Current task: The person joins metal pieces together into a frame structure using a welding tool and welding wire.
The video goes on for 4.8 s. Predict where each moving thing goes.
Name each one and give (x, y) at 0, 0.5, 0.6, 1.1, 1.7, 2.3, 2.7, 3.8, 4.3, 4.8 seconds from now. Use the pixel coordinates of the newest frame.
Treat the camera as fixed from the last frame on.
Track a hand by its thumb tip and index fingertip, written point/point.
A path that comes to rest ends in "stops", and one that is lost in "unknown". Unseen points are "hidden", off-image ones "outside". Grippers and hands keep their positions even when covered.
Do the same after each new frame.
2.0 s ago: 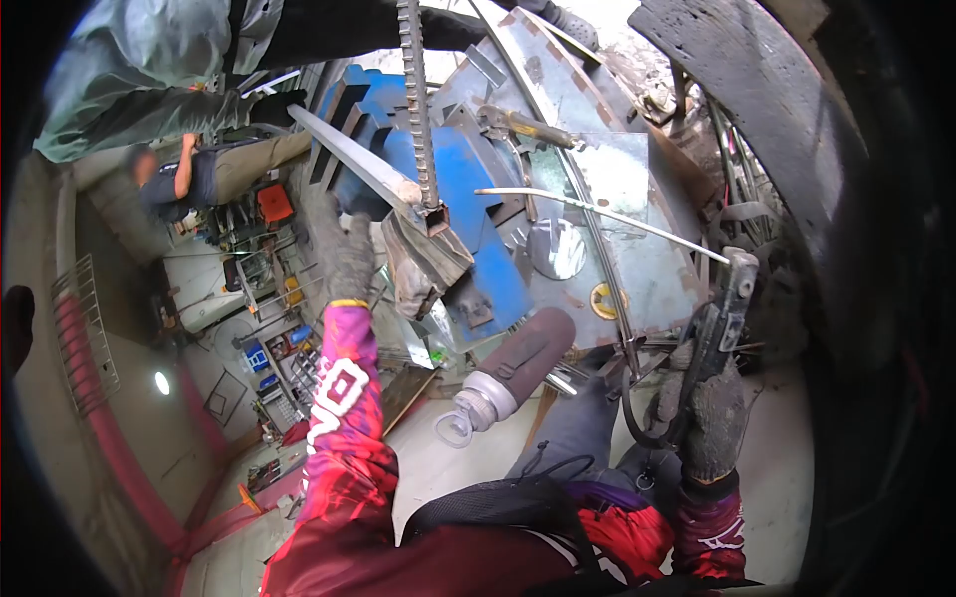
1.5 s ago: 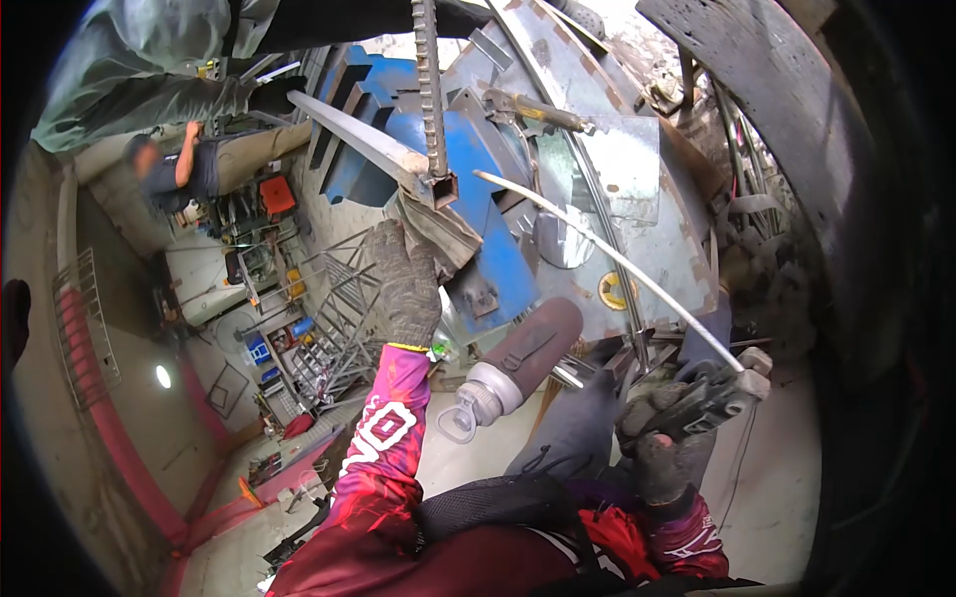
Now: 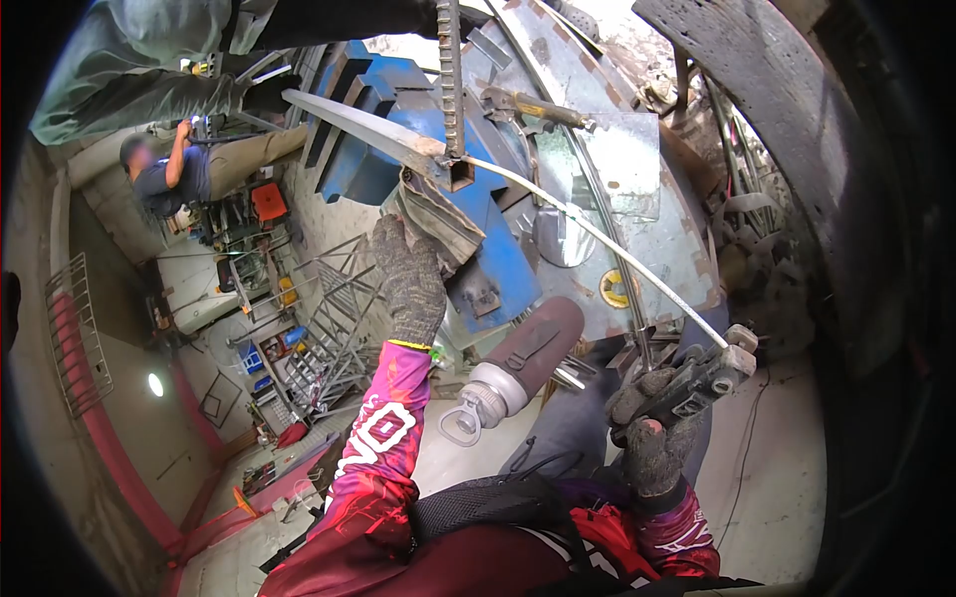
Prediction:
welding electrode holder with rod: (702, 384) (700, 400) (703, 387) (696, 390) (711, 400) (696, 390) (699, 385) (573, 579) (557, 561) (479, 564)
right hand: (622, 429)/(649, 379) (620, 428)/(640, 393) (627, 429)/(640, 397) (632, 431)/(654, 383) (637, 436)/(662, 386) (623, 433)/(645, 384) (621, 424)/(647, 377) (555, 557)/(573, 552) (491, 575)/(500, 559) (491, 583)/(472, 565)

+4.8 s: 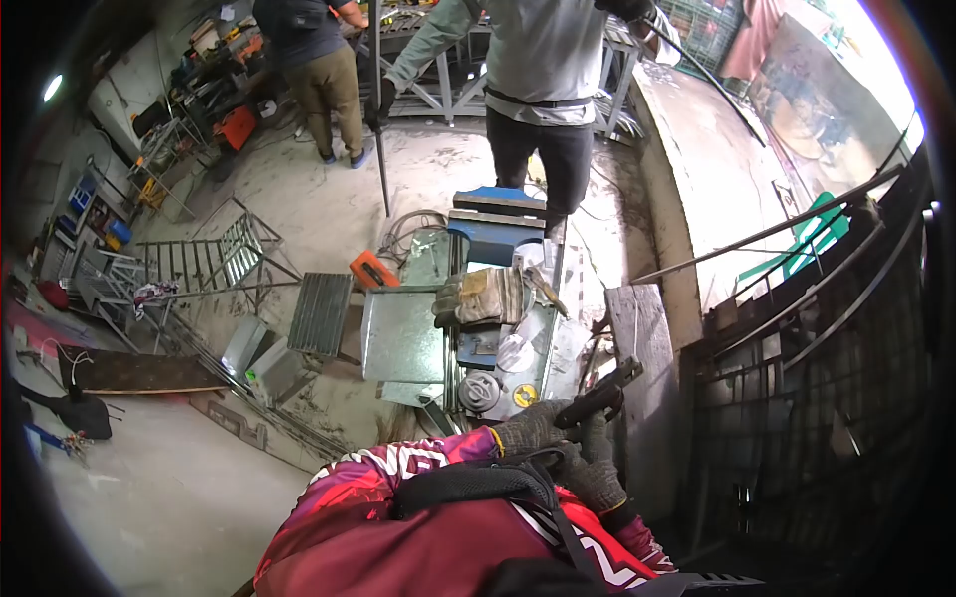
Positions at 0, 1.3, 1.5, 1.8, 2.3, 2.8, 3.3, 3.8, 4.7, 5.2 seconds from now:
welding electrode holder with rod: (596, 397) (468, 383) (461, 392) (459, 403) (383, 398) (395, 385) (398, 374) (396, 371) (405, 362) (401, 352)
left hand: (582, 439)/(591, 416) (471, 431)/(470, 421) (467, 432)/(467, 420) (464, 444)/(467, 428) (411, 426)/(410, 417) (422, 419)/(419, 408) (426, 415)/(422, 405) (425, 415)/(420, 403) (436, 407)/(429, 395) (430, 397)/(425, 386)
right hand: (564, 446)/(589, 402) (554, 501)/(555, 495) (556, 508)/(557, 502) (566, 521)/(566, 514) (631, 436)/(632, 431) (573, 464)/(571, 459) (575, 454)/(577, 452) (575, 449)/(576, 447) (571, 451)/(570, 449) (569, 444)/(573, 450)

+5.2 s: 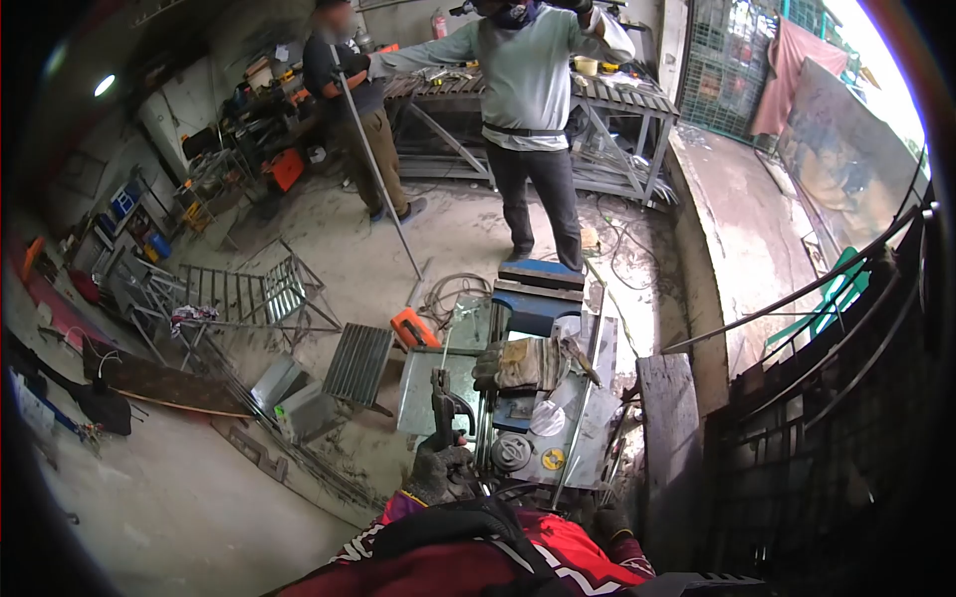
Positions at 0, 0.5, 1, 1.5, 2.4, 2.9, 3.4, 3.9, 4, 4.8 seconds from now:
welding electrode holder with rod: (444, 410) (431, 408) (434, 412) (432, 407) (411, 445) (438, 395) (437, 388) (438, 394) stops
left hand: (468, 453)/(464, 443) (456, 445)/(454, 437) (458, 448)/(457, 441) (457, 445)/(456, 439) (442, 472)/(438, 465) (457, 438)/(456, 429) (457, 428)/(457, 421) (456, 435)/(459, 429) (457, 435)/(460, 430) (465, 433)/(466, 430)
right hand: (592, 505)/(595, 512) (590, 515)/(593, 515) (594, 511)/(593, 514) (590, 515)/(594, 515) (616, 512)/(616, 511) (583, 518)/(585, 500) (577, 518)/(579, 515) (582, 521)/(584, 519) stops

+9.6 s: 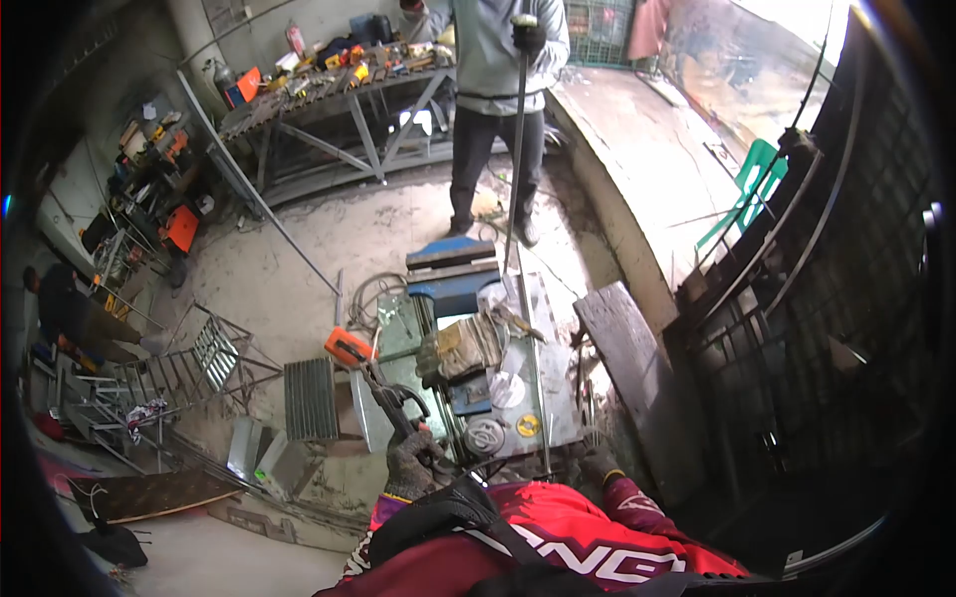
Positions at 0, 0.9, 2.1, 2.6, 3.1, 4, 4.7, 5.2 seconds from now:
welding electrode holder with rod: (390, 406) (390, 403) (395, 408) (337, 444) (329, 457) (350, 441) (363, 440) (365, 434)
left hand: (425, 435)/(423, 428) (430, 435)/(428, 428) (424, 433)/(426, 427) (373, 463)/(370, 457) (362, 468)/(360, 471) (388, 463)/(382, 460) (395, 459)/(387, 454) (400, 455)/(391, 445)

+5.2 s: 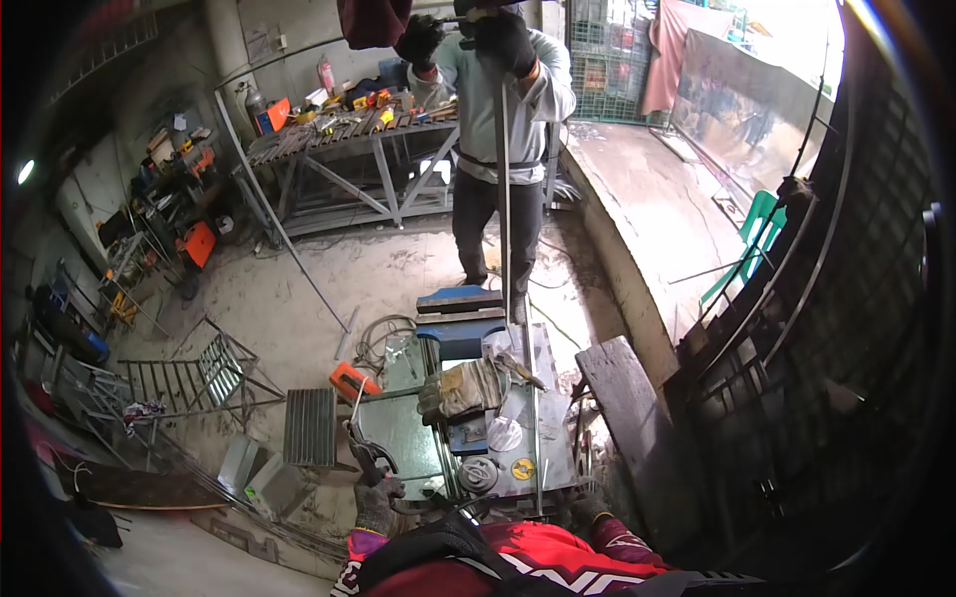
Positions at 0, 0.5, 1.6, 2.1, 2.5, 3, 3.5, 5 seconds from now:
welding electrode holder with rod: (364, 458) (375, 484) (375, 487) (307, 554) (367, 590) (136, 578) (104, 369) (194, 219)
left hand: (396, 481)/(388, 471) (406, 510)/(398, 504) (406, 511)/(400, 508) (349, 554)/(339, 549) (403, 594)/(392, 587) (167, 584)/(154, 563) (107, 380)/(108, 358) (196, 215)/(207, 213)
right hand: (566, 508)/(571, 508) (544, 478)/(558, 468) (545, 470)/(551, 458) (587, 481)/(592, 471) (540, 500)/(540, 497) (575, 444)/(574, 440) (499, 464)/(501, 455) (405, 403)/(409, 391)

